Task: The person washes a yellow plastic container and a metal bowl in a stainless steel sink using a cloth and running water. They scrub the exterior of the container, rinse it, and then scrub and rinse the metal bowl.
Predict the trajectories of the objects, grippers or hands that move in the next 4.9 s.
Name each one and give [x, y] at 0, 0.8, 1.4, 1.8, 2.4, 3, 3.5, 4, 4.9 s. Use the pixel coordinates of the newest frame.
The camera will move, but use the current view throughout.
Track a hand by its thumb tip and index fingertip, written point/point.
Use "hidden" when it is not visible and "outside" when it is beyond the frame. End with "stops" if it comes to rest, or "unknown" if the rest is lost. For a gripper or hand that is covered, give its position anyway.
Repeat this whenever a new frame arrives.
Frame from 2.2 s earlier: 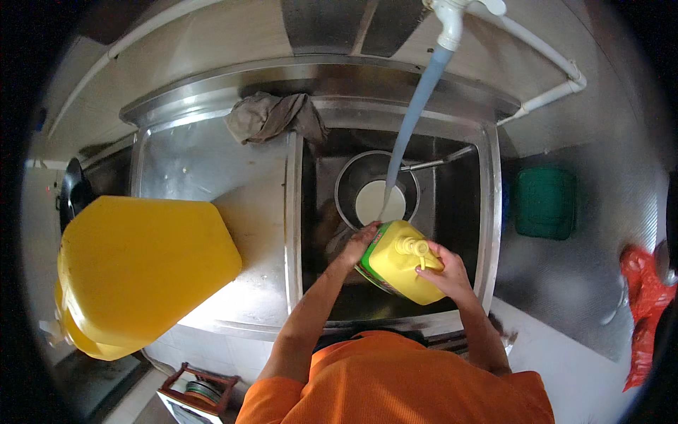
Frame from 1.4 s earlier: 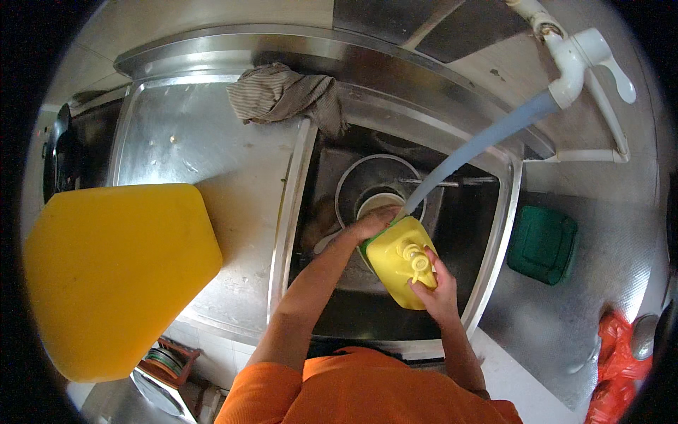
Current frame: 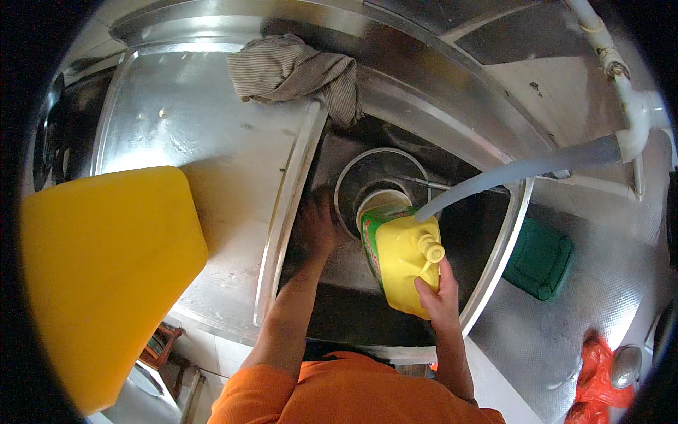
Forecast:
brown scrubbing cloth: [315, 219] [378, 219] [376, 249] [379, 243] [381, 236] [374, 255] [353, 258] [382, 226] [379, 231]
left hand: [324, 218]/[323, 198] [375, 234]/[374, 206] [403, 226]/[408, 213] [402, 226]/[400, 209] [413, 226]/[417, 214] [394, 246]/[393, 228] [382, 234]/[378, 220] [409, 237]/[417, 215] [394, 224]/[386, 208]
right hand: [416, 282]/[433, 248] [419, 279]/[434, 246] [422, 289]/[434, 254] [417, 297]/[427, 261] [418, 301]/[423, 267] [417, 301]/[422, 268] [420, 293]/[432, 255] [419, 288]/[440, 248] [423, 278]/[443, 249]

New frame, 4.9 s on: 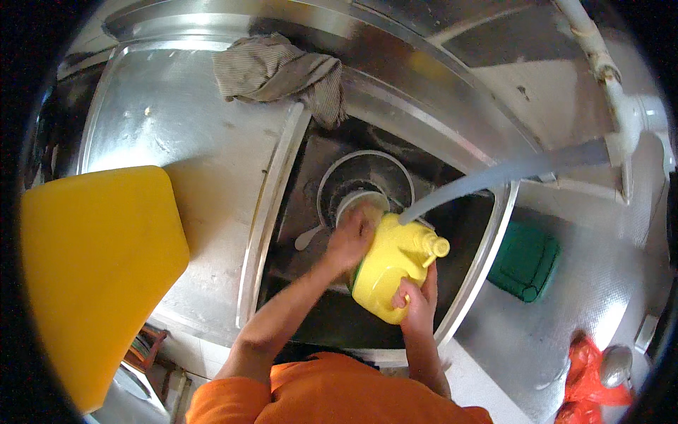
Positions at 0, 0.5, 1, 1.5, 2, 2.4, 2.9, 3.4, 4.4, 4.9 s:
small yellow detergent jug with green label: [392, 266] [401, 263] [403, 265] [397, 266] [408, 249] [410, 248] [400, 254] [399, 261] [393, 266] [385, 268]
brown scrubbing cloth: [361, 234] [386, 218] [368, 258] [327, 259] [345, 260] [373, 257] [380, 279] [390, 249] [360, 262] [352, 221]
left hand: [376, 227]/[368, 211] [396, 217]/[390, 196] [390, 242]/[393, 218] [343, 231]/[344, 223] [374, 255]/[377, 230] [380, 271]/[388, 234] [380, 285]/[379, 246] [405, 250]/[389, 201] [383, 242]/[373, 211] [383, 220]/[381, 213]
right hand: [405, 281]/[425, 252] [421, 275]/[435, 248] [422, 289]/[436, 258] [409, 300]/[405, 263] [426, 263]/[441, 241] [432, 263]/[443, 242] [426, 253]/[431, 233] [424, 251]/[429, 231] [400, 281]/[420, 237] [393, 290]/[404, 249]

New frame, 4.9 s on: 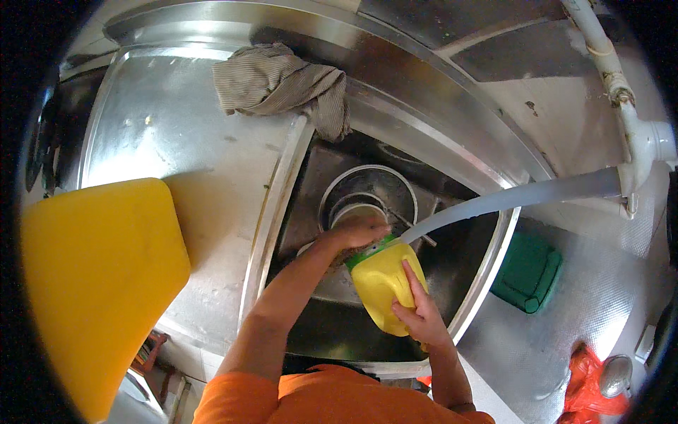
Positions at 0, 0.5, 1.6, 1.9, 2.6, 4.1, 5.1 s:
small yellow detergent jug with green label: [388, 283] [402, 270] [400, 281] [402, 278] [403, 275] [417, 265] [417, 265]
brown scrubbing cloth: [355, 233] hidden hidden hidden hidden [286, 287] [286, 287]
blue-grey faucet hose: [507, 198] [507, 198] [502, 176] [495, 178] [482, 178] [491, 175] [491, 175]
left hand: [387, 233]/[384, 225] [345, 260]/[340, 233] [457, 253]/[453, 251] [443, 260]/[438, 257] [409, 263]/[407, 249] [387, 275]/[394, 234] [389, 275]/[395, 230]
right hand: [395, 306]/[407, 264] [441, 271]/[448, 249] [452, 257]/[434, 253] [452, 257]/[434, 249] [449, 256]/[439, 248] [458, 254]/[452, 265] [457, 252]/[451, 264]

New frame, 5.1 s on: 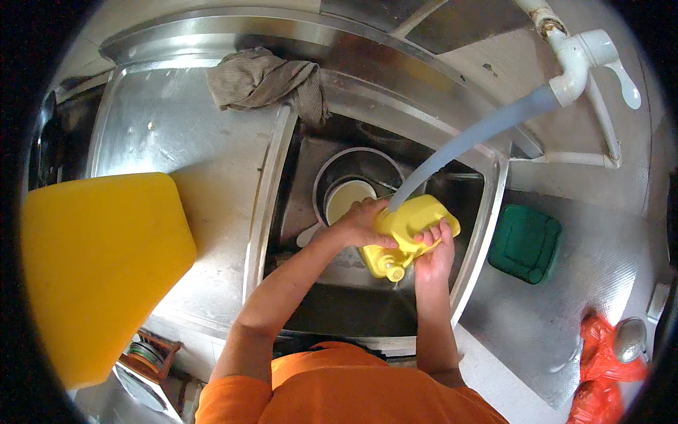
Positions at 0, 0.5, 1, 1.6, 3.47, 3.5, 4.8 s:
small yellow detergent jug with green label: [408, 234] [404, 234] [408, 237] [411, 235] [415, 232] [415, 232] [399, 269]
left hand: [383, 247]/[385, 205] [382, 213]/[378, 207] [392, 231]/[398, 214] [389, 268]/[395, 252] [397, 234]/[396, 207] [394, 232]/[391, 206] [370, 288]/[381, 266]
right hand: [445, 218]/[441, 230] [446, 217]/[442, 230] [445, 219]/[441, 229] [445, 220]/[443, 230] [457, 238]/[457, 240] [457, 238]/[457, 240] [432, 269]/[430, 273]

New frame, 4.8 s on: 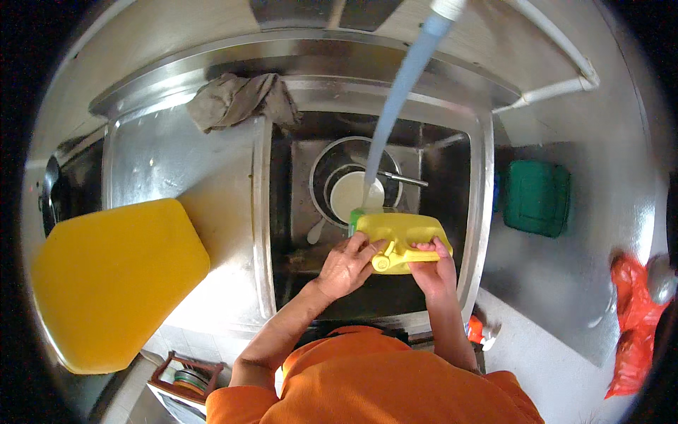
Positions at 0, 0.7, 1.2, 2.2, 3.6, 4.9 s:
left hand: [375, 267]/[380, 242] [371, 256]/[361, 241] [363, 256]/[359, 239] [362, 250]/[348, 238] [356, 257]/[350, 217] [375, 256]/[355, 230]
right hand: [436, 237]/[434, 242] [419, 229]/[419, 235] [414, 226]/[414, 230] [413, 223]/[410, 221] [414, 222]/[413, 224] [425, 219]/[425, 225]

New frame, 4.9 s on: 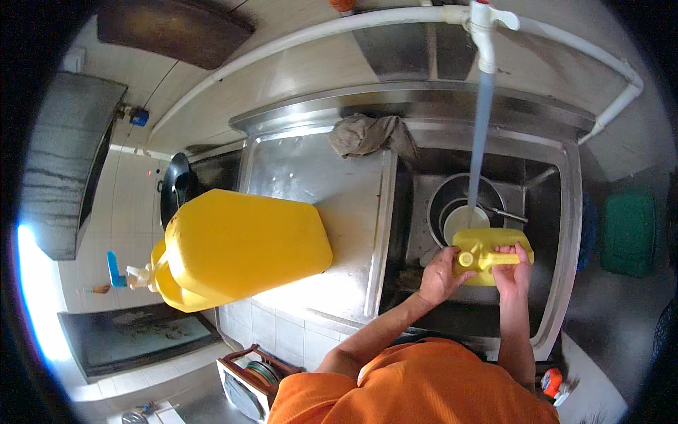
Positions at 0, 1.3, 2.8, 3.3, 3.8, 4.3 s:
left hand: [472, 273]/[458, 247] [470, 269]/[464, 252] [473, 256]/[465, 240] [479, 255]/[465, 235] [477, 266]/[484, 247] [467, 248]/[472, 228]
right hand: [518, 242]/[517, 248] [507, 281]/[506, 273] [490, 262]/[499, 240] [494, 261]/[500, 239] [504, 268]/[511, 253] [488, 273]/[496, 262]

